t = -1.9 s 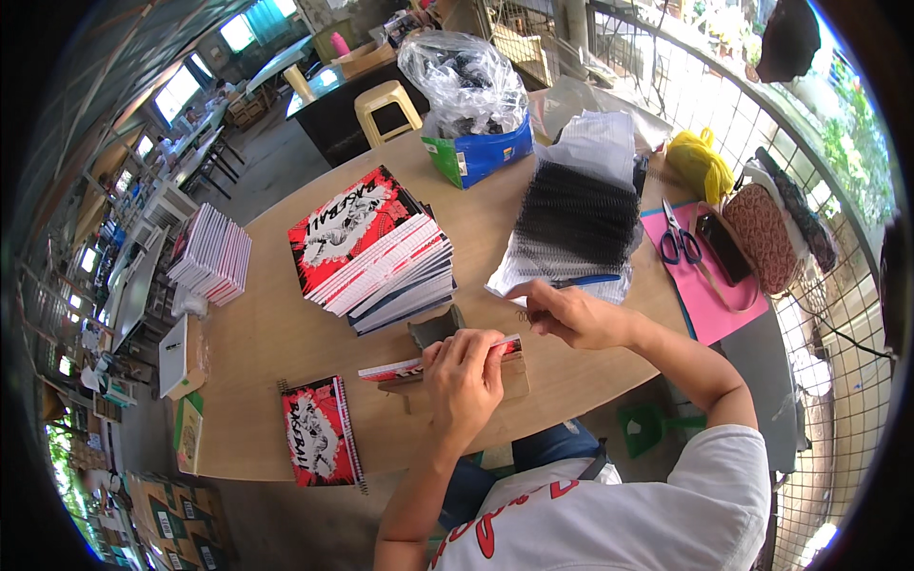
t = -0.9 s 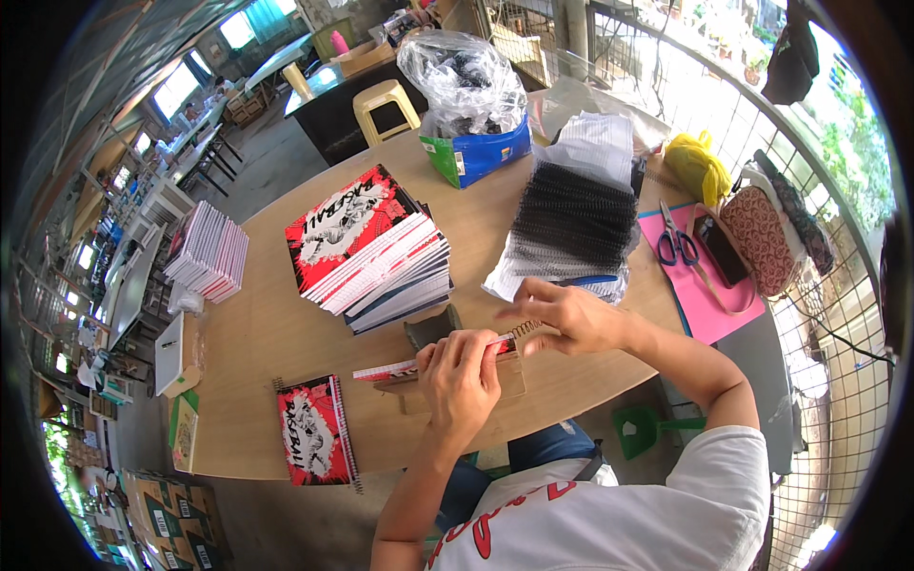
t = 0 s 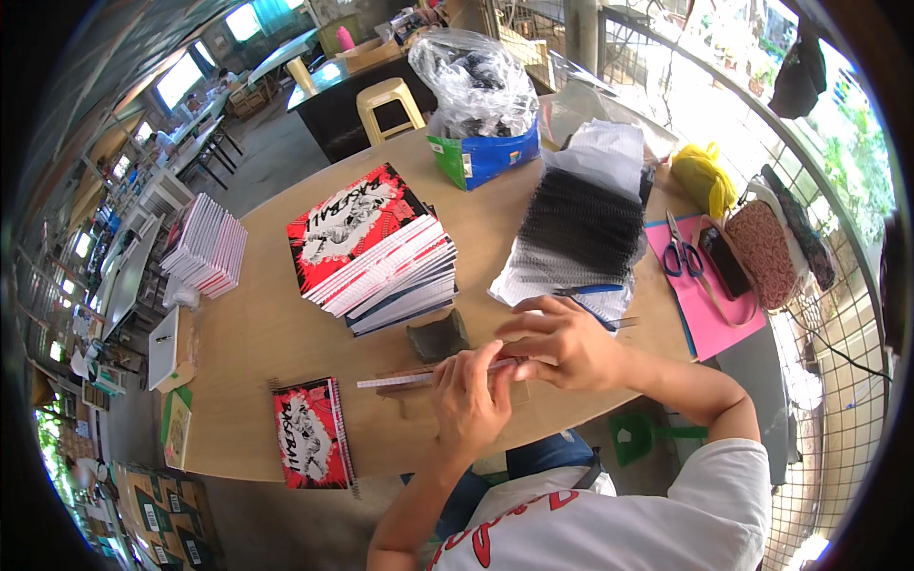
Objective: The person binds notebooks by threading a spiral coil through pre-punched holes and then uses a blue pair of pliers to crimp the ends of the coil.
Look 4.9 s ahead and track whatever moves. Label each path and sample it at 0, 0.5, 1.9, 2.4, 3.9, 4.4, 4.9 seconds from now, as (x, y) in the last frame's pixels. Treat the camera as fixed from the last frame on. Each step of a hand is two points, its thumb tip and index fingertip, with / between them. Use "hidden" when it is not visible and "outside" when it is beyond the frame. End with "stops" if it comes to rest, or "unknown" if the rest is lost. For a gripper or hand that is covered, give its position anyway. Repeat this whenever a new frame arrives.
black spiral coil: (571, 340) (569, 357) (547, 349) (553, 349) (569, 349) (563, 355) (562, 347)
dark green rubber pad: (437, 337) (427, 340) (535, 302) stops
left hand: (514, 362)/(508, 347) (537, 363)/(524, 358) (504, 364)/(486, 358) (507, 363)/(488, 360) (505, 362)/(493, 361) (498, 366)/(493, 363) (525, 370)/(513, 362)
right hand: (518, 361)/(514, 338) (422, 362)/(432, 331) (537, 366)/(545, 350) (537, 367)/(543, 339) (535, 363)/(529, 349) (522, 373)/(520, 354) (539, 327)/(520, 287)

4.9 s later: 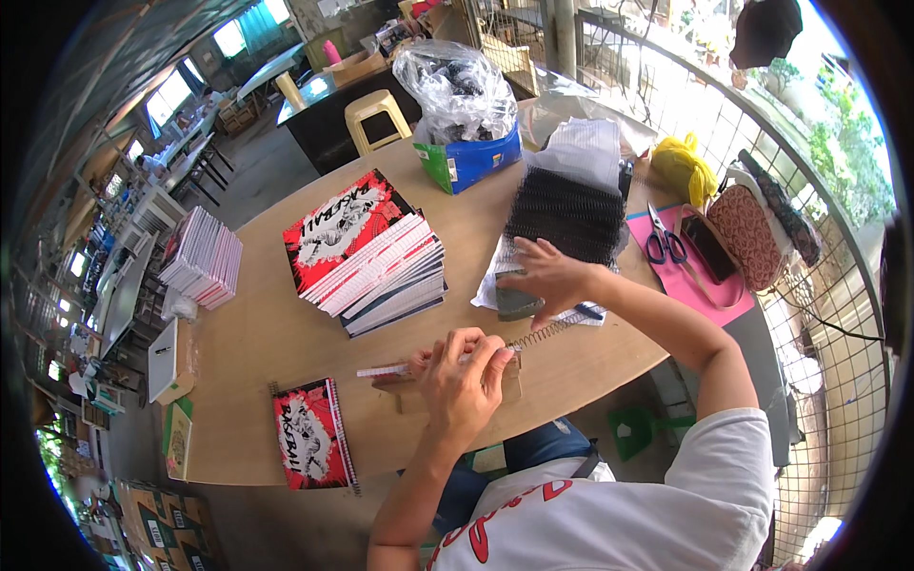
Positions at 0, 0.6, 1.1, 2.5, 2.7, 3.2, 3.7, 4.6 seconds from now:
red Baseball notebook: (436, 365) (436, 364) (440, 365) (440, 361) (443, 362) (450, 364) stops
black spiral coil: (543, 333) (529, 344) (529, 340) (492, 341) (483, 345) (478, 349) (474, 354) (465, 353)
dark green rubber pad: (517, 295) (496, 336) (482, 325) (436, 338) (427, 342) (437, 335) (415, 345) (454, 327)
blue-handled pliers: (590, 304) (590, 304) (590, 304) (590, 304) (590, 304) (590, 304) (590, 304) (563, 287)
left hand: (509, 357)/(497, 350) (484, 359)/(468, 350) (465, 358)/(443, 347) (433, 364)/(397, 355) (433, 367)/(394, 350) (393, 369)/(376, 363) (406, 371)/(378, 355) (390, 371)/(377, 366)
right hand: (523, 319)/(502, 283) (512, 318)/(497, 323) (495, 329)/(486, 328) (449, 339)/(446, 332) (439, 331)/(437, 334) (433, 344)/(436, 327) (419, 349)/(428, 341) (574, 309)/(582, 299)

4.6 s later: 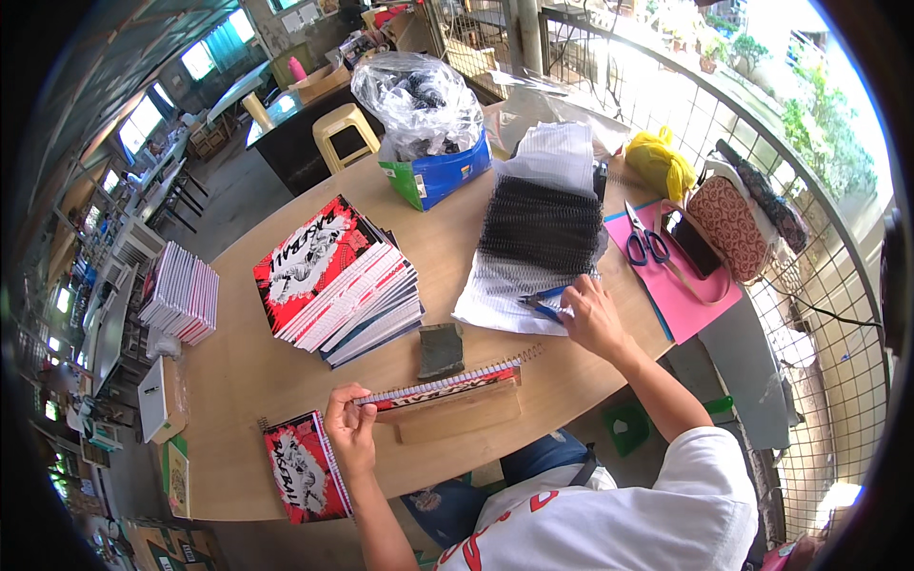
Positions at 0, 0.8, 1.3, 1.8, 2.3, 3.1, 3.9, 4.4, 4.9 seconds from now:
red Baseball notebook: (440, 388) (439, 391) (435, 398) (421, 401) (300, 485) (298, 470) stops
black spiral coil: (451, 380) (436, 386) (433, 391) (419, 389) (337, 431) (260, 466) (268, 476) stops
blue-handled pliers: (547, 303) (548, 291) (317, 364) (367, 376) (515, 326) (524, 353) stops
left hand: (377, 402)/(364, 397) (390, 401)/(374, 396) (392, 400)/(381, 397) (389, 390)/(381, 386) (303, 412)/(298, 413) (303, 405)/(296, 396) (276, 529)/(286, 515) (266, 538)/(258, 542) (269, 287)/(263, 291)
right hand: (560, 318)/(568, 308) (547, 314)/(542, 277) (376, 383)/(367, 383) (412, 375)/(388, 345) (526, 335)/(517, 306) (533, 361)/(534, 323) (267, 416)/(280, 388) (270, 422)/(279, 399) (443, 400)/(421, 375)

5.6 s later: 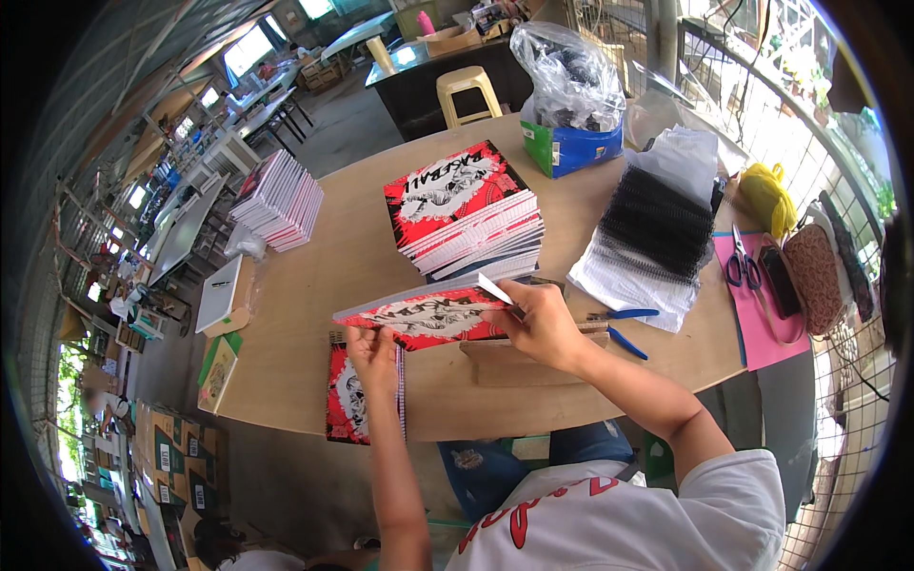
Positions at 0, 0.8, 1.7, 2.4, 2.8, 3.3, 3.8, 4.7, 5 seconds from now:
red Baseball notebook: (428, 314) (521, 331) stops
left hand: (387, 327)/(358, 302) (564, 329)/(572, 308) (585, 321)/(585, 313) (586, 313)/(585, 309) (588, 330)/(586, 325) (577, 350)/(595, 340) (587, 325)/(589, 317) (586, 324)/(590, 316) (568, 323)/(567, 316)
right hand: (491, 314)/(491, 298) (607, 302)/(613, 281) (618, 314)/(609, 303) (613, 322)/(607, 308) (616, 321)/(609, 305) (620, 344)/(610, 334) (615, 336)/(611, 319) (604, 328)/(606, 313) (581, 336)/(587, 315)

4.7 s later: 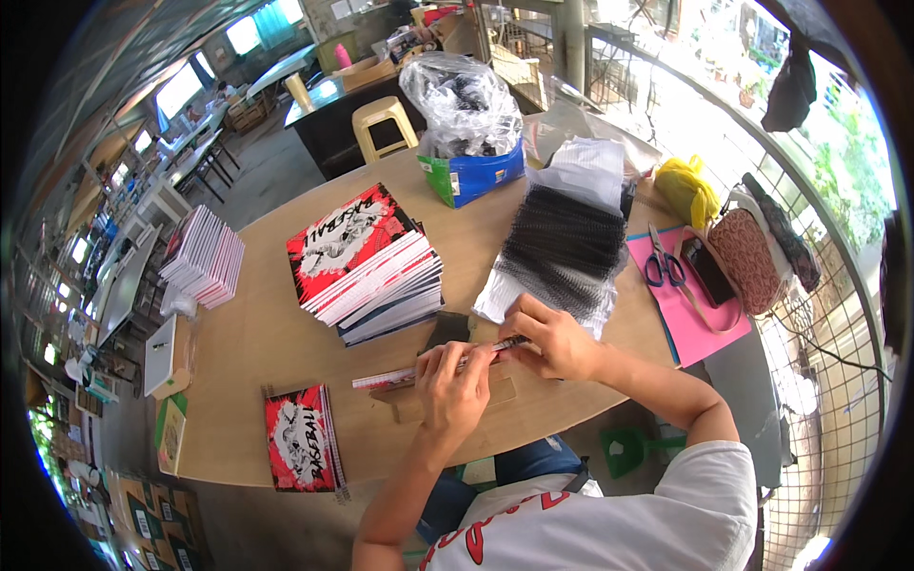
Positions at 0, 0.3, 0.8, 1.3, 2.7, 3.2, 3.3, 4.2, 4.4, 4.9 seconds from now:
black spiral coil: (526, 338) (519, 337) (526, 341) (518, 345) (537, 355) (530, 353) (526, 352) (512, 352) stops
dark green rubber pad: (448, 330) (448, 330) (448, 330) (448, 330) (501, 335) (467, 345) (480, 333) (480, 322) (531, 313) (495, 330)
left hand: (486, 357)/(488, 349) (467, 359)/(463, 353) (470, 358)/(459, 343) (477, 358)/(467, 344) (475, 371)/(457, 364) (450, 374)/(420, 370) (451, 374)/(421, 371) (444, 368)/(426, 367) stops
right hand: (503, 358)/(504, 344) (482, 370)/(484, 349) (483, 376)/(482, 345) (492, 370)/(490, 349) (491, 343)/(487, 338) (479, 348)/(472, 341) (471, 335)/(468, 333) (482, 318)/(489, 318) (508, 298)/(483, 332) (490, 316)/(481, 324)

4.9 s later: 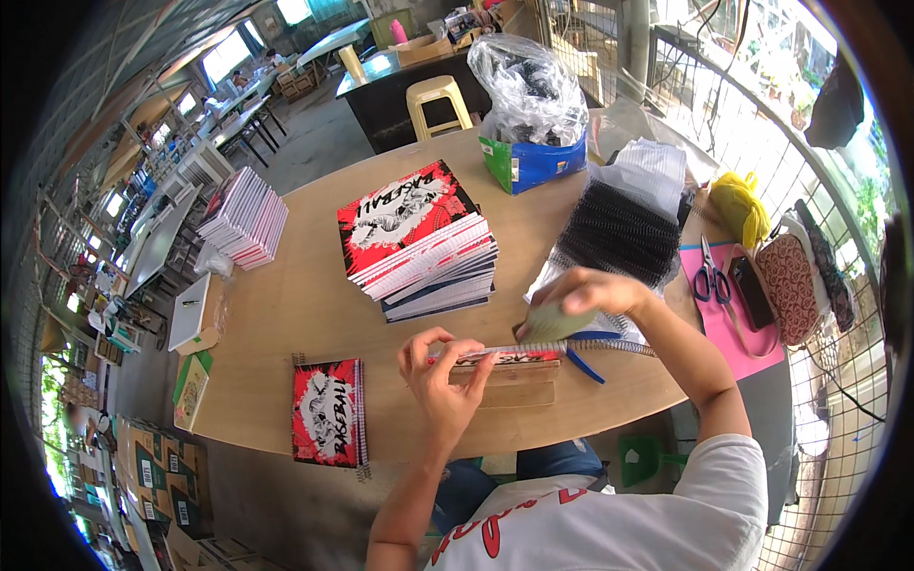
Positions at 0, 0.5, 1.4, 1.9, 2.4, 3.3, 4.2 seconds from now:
black spiral coil: (564, 345) (564, 344) (542, 341) (526, 346) (509, 354) (504, 347) (493, 343)
dark green rubber pad: (554, 323) (512, 336) (484, 332) (488, 320) (453, 341) (482, 320) (482, 320)
blue-handled pliers: (581, 351) (581, 351) (581, 351) (581, 351) (581, 351) (601, 345) (443, 339)
left hand: (494, 355)/(475, 350) (472, 354)/(461, 347) (446, 356)/(437, 348) (430, 362)/(425, 351) (431, 360)/(408, 336) (440, 356)/(423, 344) (445, 351)/(408, 323)
right hand: (552, 309)/(538, 314) (521, 329)/(522, 329) (488, 340)/(490, 324) (473, 322)/(473, 325) (453, 314)/(462, 323) (596, 348)/(596, 316) (469, 350)/(462, 334)

